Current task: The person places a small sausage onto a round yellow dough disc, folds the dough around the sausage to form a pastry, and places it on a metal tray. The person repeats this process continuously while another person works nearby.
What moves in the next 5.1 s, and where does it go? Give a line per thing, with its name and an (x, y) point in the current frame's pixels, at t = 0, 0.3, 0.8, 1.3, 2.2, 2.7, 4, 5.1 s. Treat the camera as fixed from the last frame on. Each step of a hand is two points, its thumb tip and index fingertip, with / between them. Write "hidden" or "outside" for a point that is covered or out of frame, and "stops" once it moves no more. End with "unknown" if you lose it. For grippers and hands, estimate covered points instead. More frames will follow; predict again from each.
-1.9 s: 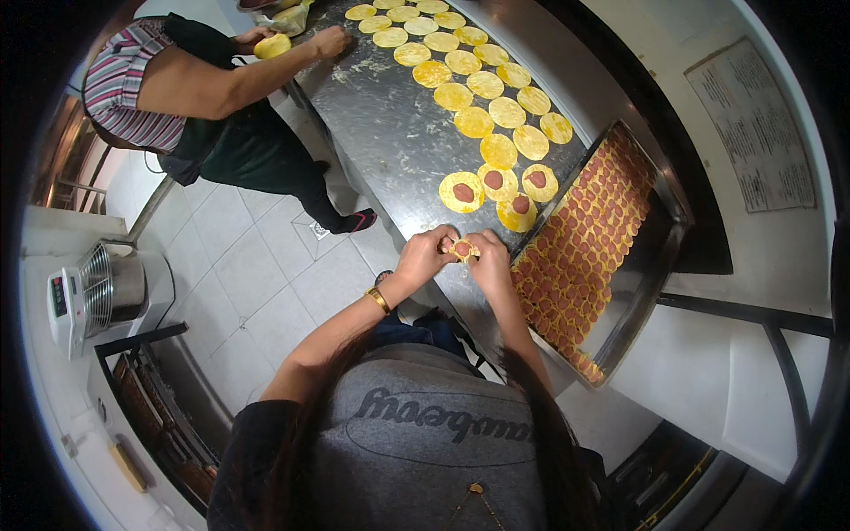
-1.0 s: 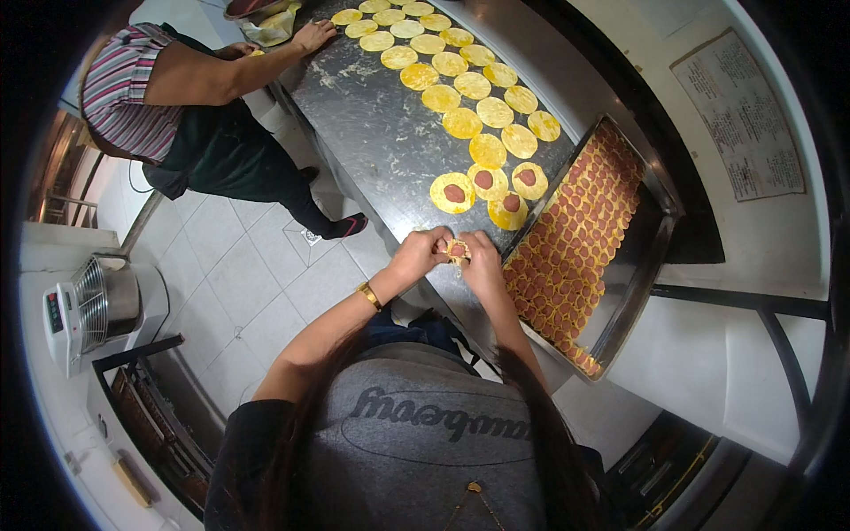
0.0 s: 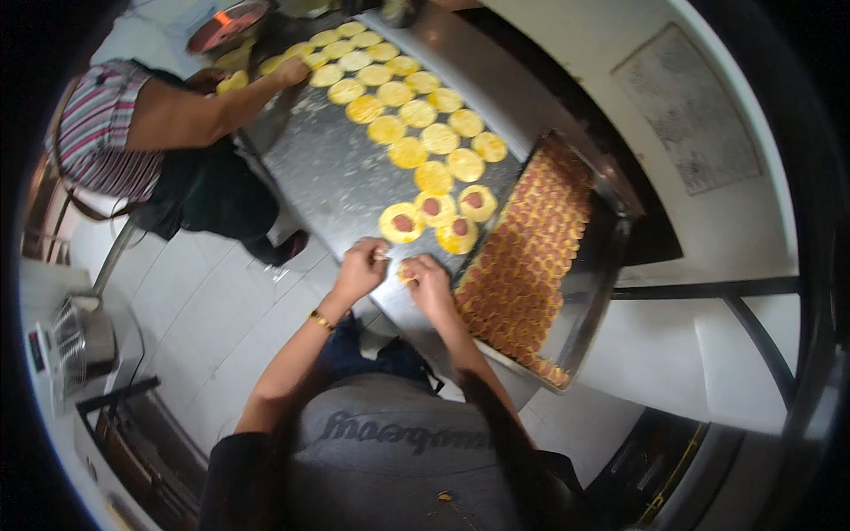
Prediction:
yellow dough disc with sausage filling: (406, 273) (544, 226) (593, 205) (591, 203) hidden hidden hidden hidden
yellow dough disc with sausage filling: (401, 223) (401, 223) (401, 223) (401, 223) (399, 223) (376, 231) (396, 250) (401, 271)
left hand: (382, 256)/(385, 246) (384, 233)/(375, 222) (380, 239)/(370, 227) unknown
right hand: (413, 277)/(405, 262) (541, 230)/(548, 217) (592, 209)/(596, 200) (587, 210)/(587, 198) (551, 195)/(548, 186) (398, 224)/(401, 215) (404, 261)/(407, 238) (411, 268)/(405, 260)

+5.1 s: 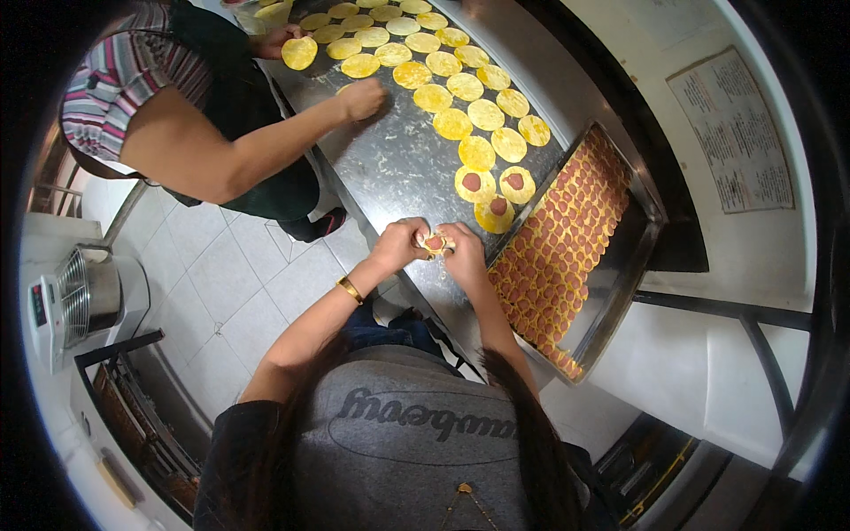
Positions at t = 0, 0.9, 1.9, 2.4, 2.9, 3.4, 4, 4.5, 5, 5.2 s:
yellow dough disc with sausage filling: (434, 243) (433, 243) (632, 215) (626, 201) (626, 202) hidden hidden hidden hidden hidden
yellow dough disc with sausage filling: (473, 183) (473, 183) (473, 183) (473, 183) (473, 183) (473, 183) (470, 184) (425, 211) (420, 227) (425, 226)
left hand: (432, 252)/(419, 237) (429, 252)/(422, 244) (420, 240)/(416, 232) (414, 244)/(409, 236) (414, 241)/(410, 235) (417, 242)/(412, 233) (452, 191)/(445, 188) (403, 203)/(411, 197) (405, 230)/(409, 217) (414, 230)/(411, 223)
right hand: (443, 241)/(438, 233) (443, 251)/(439, 235) (632, 214)/(639, 207) (627, 205)/(628, 191) (628, 207)/(627, 190) (630, 203)/(633, 189) (583, 256)/(591, 241) (439, 215)/(435, 208) (427, 237)/(429, 222) (434, 235)/(437, 222)

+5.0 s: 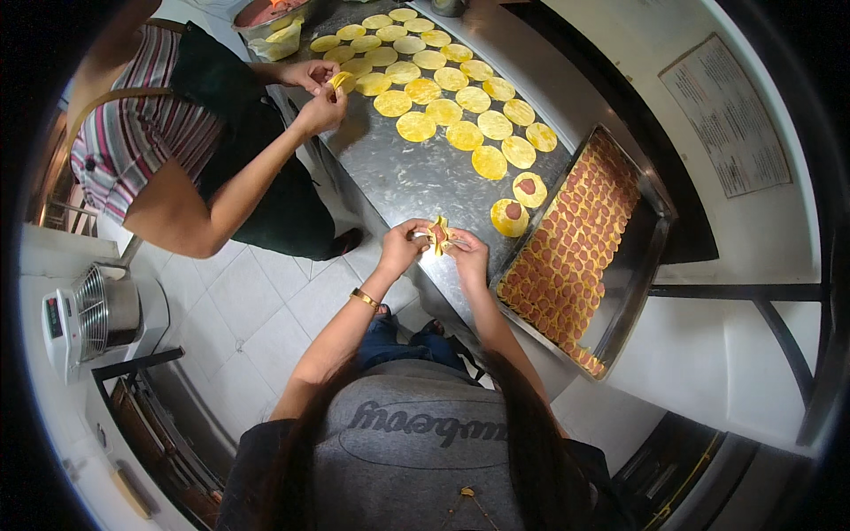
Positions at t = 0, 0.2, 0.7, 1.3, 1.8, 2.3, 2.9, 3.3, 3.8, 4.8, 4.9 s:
yellow dough disc with sausage filling: (440, 235) (444, 233) (453, 242) (453, 266) (450, 268) (453, 270) (455, 270) (463, 265) (654, 217) (639, 187) (638, 187)
left hand: (426, 239)/(428, 226) (434, 238)/(431, 231) (437, 251)/(434, 242) (445, 273)/(444, 255) (446, 279)/(440, 263) (449, 277)/(442, 266) (444, 276)/(441, 264) (439, 263)/(441, 256) (453, 244)/(450, 239) (444, 246)/(440, 241) (445, 247)/(440, 242)
right hand: (447, 244)/(448, 230) (453, 242)/(455, 229) (455, 253)/(459, 237) (459, 270)/(456, 258) (463, 267)/(453, 255) (462, 268)/(459, 261) (461, 269)/(455, 255) (466, 268)/(462, 255) (651, 220)/(657, 213) (637, 195)/(638, 181) (637, 194)/(638, 181)

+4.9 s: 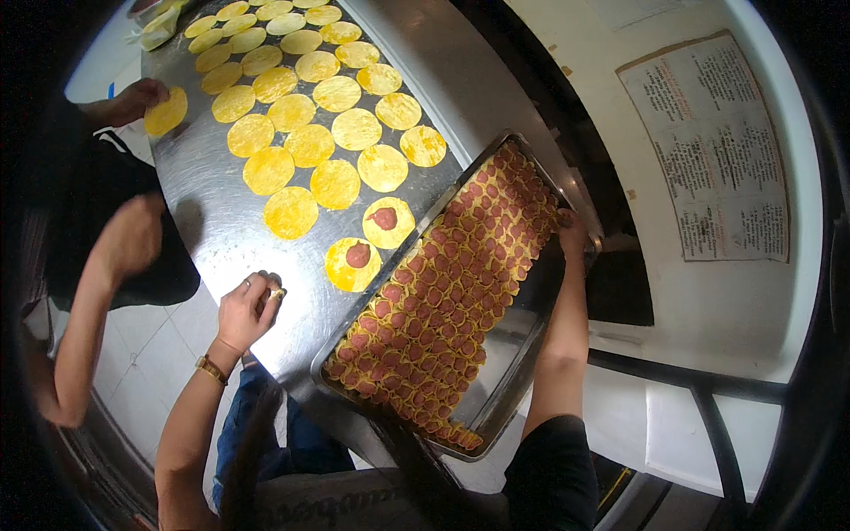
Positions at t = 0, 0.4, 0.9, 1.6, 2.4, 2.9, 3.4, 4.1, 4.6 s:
yellow dough disc with sausage filling: (353, 262) (353, 262) (338, 260) (272, 294) (263, 308) (267, 323) (271, 336) stops
left hand: (276, 296)/(271, 288) (302, 292)/(288, 273) (331, 251)/(333, 248) (257, 274)/(269, 264) (259, 309)/(253, 296) (269, 323)/(264, 315) (273, 335)/(271, 318) stops
right hand: (556, 225)/(560, 209) (571, 247)/(578, 232) (439, 309)/(444, 290) (301, 293)/(301, 284) (287, 311)/(294, 291) (290, 321)/(289, 303) (292, 327)/(287, 319) stops

